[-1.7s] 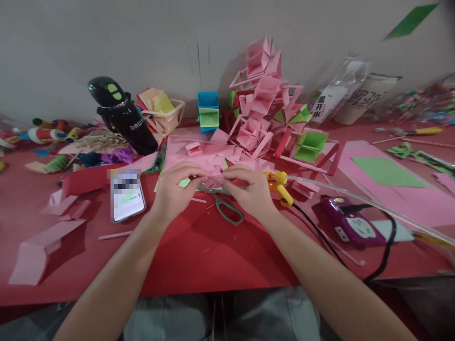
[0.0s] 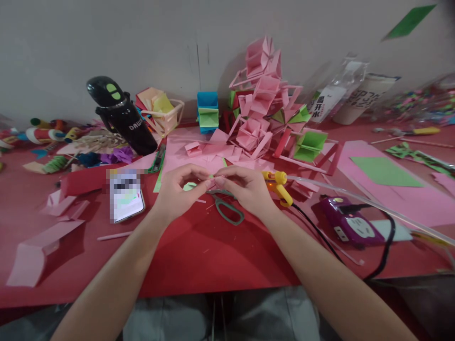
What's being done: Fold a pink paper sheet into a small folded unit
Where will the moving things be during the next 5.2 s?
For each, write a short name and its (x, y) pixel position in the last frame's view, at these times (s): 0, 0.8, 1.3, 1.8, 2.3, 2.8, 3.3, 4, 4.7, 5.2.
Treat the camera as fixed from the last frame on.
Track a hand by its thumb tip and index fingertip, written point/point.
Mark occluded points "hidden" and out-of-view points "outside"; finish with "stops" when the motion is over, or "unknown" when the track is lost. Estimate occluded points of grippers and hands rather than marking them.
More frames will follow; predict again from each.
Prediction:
small folded pink paper: (213, 181) (209, 180) (216, 174) (216, 184) (218, 177) (214, 176) (218, 168) (221, 170) (225, 175) (223, 174)
left hand: (213, 182)/(210, 177) (206, 177)/(210, 176) (211, 183)/(213, 179) (212, 194)/(212, 184) (207, 192)/(213, 169) (204, 187)/(211, 168) (211, 179)/(211, 164) (216, 179)/(212, 171) (213, 181)/(222, 172) (215, 178)/(219, 171)
right hand: (217, 180)/(216, 179) (219, 178)/(218, 172) (225, 170)/(223, 167) (226, 180)/(218, 175) (227, 175)/(227, 166) (225, 166)/(222, 179) (223, 174)/(225, 174) (218, 179)/(222, 186) (218, 180)/(221, 186) (221, 180)/(217, 183)

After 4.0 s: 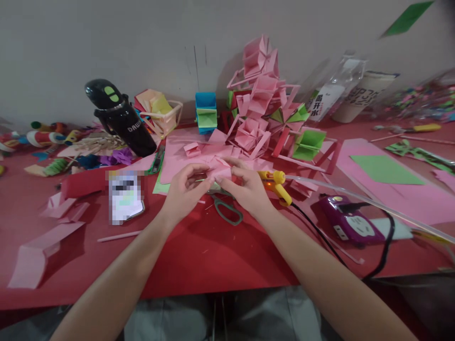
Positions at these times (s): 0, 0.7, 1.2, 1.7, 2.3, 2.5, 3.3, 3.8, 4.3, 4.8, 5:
left hand: (214, 180)/(210, 171) (212, 181)/(221, 173) (213, 178)/(217, 171) (212, 178)/(218, 173) (204, 171)/(208, 168) (204, 169)/(206, 171) (206, 176)/(210, 170) (210, 177)/(207, 170) (207, 176)/(207, 171) (210, 176)/(207, 176) (208, 177)/(207, 177)
right hand: (217, 179)/(221, 186) (216, 180)/(220, 186) (219, 181)/(215, 183) (217, 180)/(216, 186) (216, 182)/(217, 177) (211, 188)/(213, 179) (219, 176)/(219, 181) (217, 178)/(215, 182) stops

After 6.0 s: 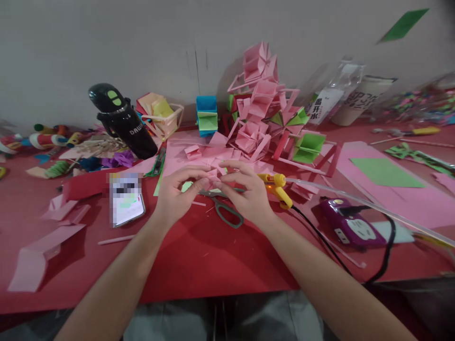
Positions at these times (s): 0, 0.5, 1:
small folded pink paper: (214, 176) (214, 180) (217, 187)

